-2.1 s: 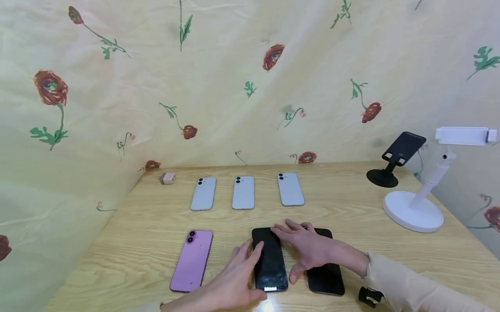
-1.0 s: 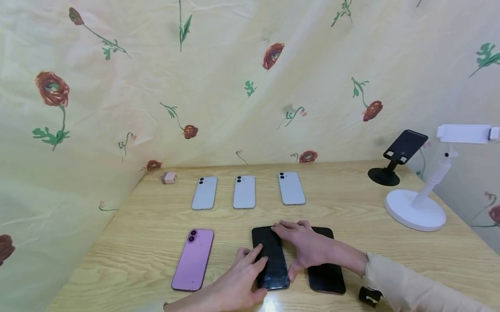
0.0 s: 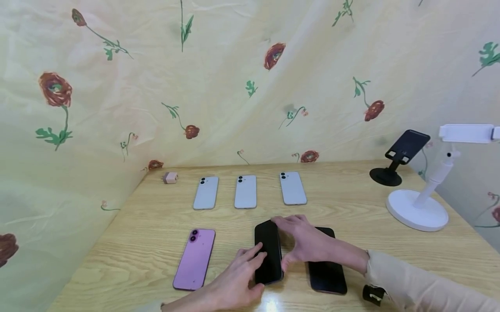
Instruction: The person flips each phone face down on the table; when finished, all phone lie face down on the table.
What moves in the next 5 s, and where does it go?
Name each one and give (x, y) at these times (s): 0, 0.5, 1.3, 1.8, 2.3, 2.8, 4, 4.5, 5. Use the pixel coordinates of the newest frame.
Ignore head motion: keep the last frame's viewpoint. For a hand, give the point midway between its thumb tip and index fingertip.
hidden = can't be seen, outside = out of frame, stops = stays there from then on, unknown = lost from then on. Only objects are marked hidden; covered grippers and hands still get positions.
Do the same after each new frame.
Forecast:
blue phone: (269, 252) (265, 250) (260, 249) (258, 249) (254, 249) (252, 249) (248, 253) stops
left hand: (273, 268) (274, 263) (270, 248) (266, 246) (264, 245) (257, 246) (245, 255) (248, 260) (250, 262)
right hand: (283, 244) (277, 236) (269, 233) (266, 237) (262, 243) (260, 250) unknown

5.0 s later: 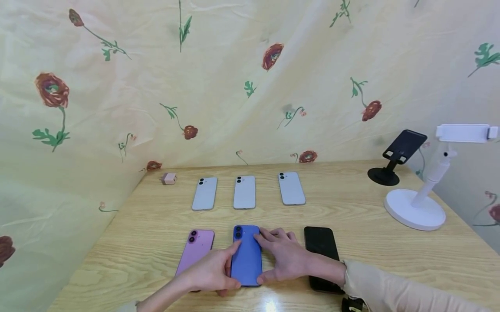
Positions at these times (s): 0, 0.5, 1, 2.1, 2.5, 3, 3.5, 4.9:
left hand: (249, 262) (252, 250) (304, 260) (332, 272) (332, 272) (331, 273) (331, 270) (325, 265)
right hand: (262, 257) (276, 246) (345, 245) (343, 255) (342, 254) (344, 251) (343, 249) (332, 241)

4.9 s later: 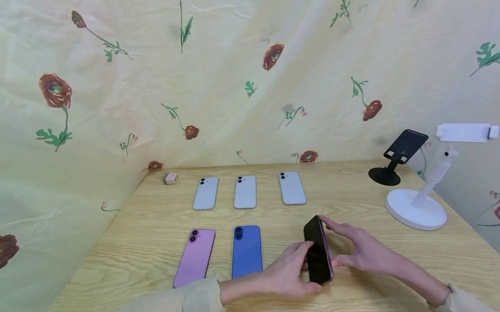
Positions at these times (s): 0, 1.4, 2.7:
pink phone: (318, 250) (309, 249) (302, 255)
left hand: (325, 264) (322, 252) (302, 259)
right hand: (333, 240) (318, 247) (311, 256)

